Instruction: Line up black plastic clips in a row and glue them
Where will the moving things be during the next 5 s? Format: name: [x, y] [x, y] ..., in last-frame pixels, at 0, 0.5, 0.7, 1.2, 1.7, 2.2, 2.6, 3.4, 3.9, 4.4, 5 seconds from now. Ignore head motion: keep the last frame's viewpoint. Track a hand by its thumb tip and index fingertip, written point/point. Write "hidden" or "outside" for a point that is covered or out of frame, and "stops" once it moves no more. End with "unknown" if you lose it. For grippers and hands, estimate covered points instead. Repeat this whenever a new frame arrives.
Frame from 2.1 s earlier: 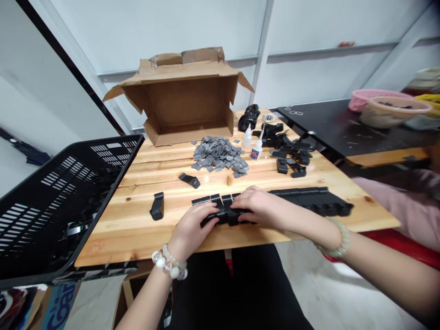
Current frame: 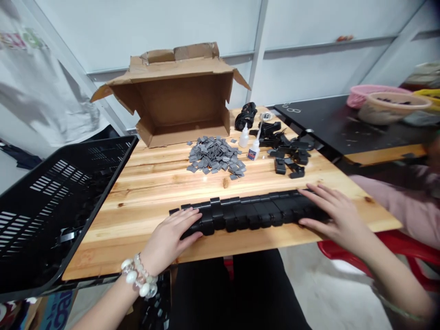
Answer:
row of black plastic clips: [249, 212] [255, 211] [255, 211] [245, 210] [249, 209] [247, 209] [246, 209] [246, 210] [232, 212] [214, 213] [222, 211]
black plastic clip: [174, 214] [176, 208] [176, 208] [174, 221] [176, 209] [175, 209] [175, 210] [175, 209] [160, 211] [139, 214] [133, 227]
black plastic clip: [186, 209] [187, 206] [188, 205] [145, 223] stops
left hand: [201, 233]/[202, 215] [201, 229]/[202, 210] [203, 230]/[202, 208] [231, 218]/[228, 209] [216, 226]/[210, 203] [195, 231]/[194, 212] [196, 231]/[195, 211] [206, 230]/[202, 210] [189, 232]/[190, 213] [168, 236]/[170, 214] [225, 221]/[223, 207]
right hand: [299, 217]/[297, 194] [295, 216]/[292, 197] [305, 215]/[302, 194] [314, 209]/[305, 196] [335, 208]/[325, 188] [335, 205]/[324, 196] [331, 206]/[322, 195] [315, 208]/[307, 198] [297, 211]/[288, 201] [277, 210]/[268, 200] [243, 218]/[238, 205]

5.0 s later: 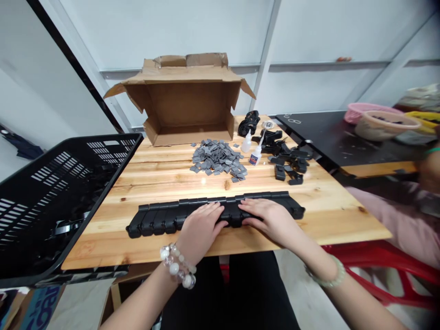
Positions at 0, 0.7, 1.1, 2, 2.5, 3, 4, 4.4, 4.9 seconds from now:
row of black plastic clips: [223, 212] [217, 211] [219, 212] [216, 211] [211, 211] stops
black plastic clip: [137, 221] [137, 221] [143, 209] [143, 208] [138, 212] [133, 217] stops
glue bottle with blue label: [255, 156] [255, 156] [255, 156] [255, 156] [255, 156] [256, 154] [243, 139] [188, 119] [327, 150]
left hand: [226, 221]/[224, 208] [197, 223]/[191, 199] [177, 230]/[179, 212] [161, 229]/[162, 212] [175, 230]/[178, 209] [285, 274]/[284, 240] unknown
right hand: [243, 219]/[238, 207] [275, 210]/[269, 195] [290, 216]/[282, 200] [287, 213]/[278, 200] [278, 176]/[274, 169] [252, 158]/[253, 158] [242, 136]/[238, 129] [186, 109]/[178, 111] [326, 145]/[337, 157]

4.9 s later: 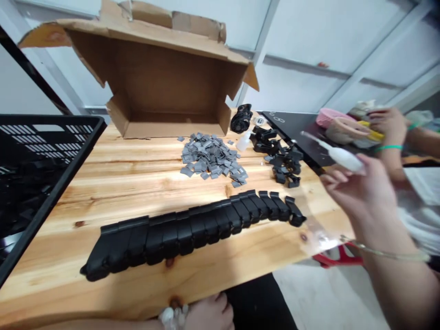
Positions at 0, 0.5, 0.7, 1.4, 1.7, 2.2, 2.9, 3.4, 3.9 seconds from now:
row of black plastic clips: [203, 226] [204, 221] [204, 218] [207, 216] [215, 218] [224, 212] [233, 214] stops
black plastic clip: [98, 254] [98, 254] [98, 254] [97, 254] [111, 246] [133, 233] stops
black plastic clip: [120, 248] [120, 248] [120, 248] [116, 244] [128, 238] [148, 228] stops
glue bottle with blue label: [345, 159] [312, 186] [298, 180] [294, 183] [300, 186] [305, 179] [183, 124] [154, 150] [149, 161]
left hand: [254, 327]/[253, 313] [290, 240]/[290, 217] [292, 219]/[286, 211] [103, 277]/[91, 237] [125, 260]/[113, 230] [144, 244]/[135, 219] [170, 116]/[178, 101] [154, 158]/[157, 156] unknown
right hand: [349, 155]/[356, 168] [316, 184]/[308, 184] [304, 178]/[297, 177] [297, 179]/[288, 179] [307, 184]/[295, 186] [312, 176]/[302, 176] [167, 121]/[186, 104] [144, 148]/[167, 154] [143, 159]/[163, 160]

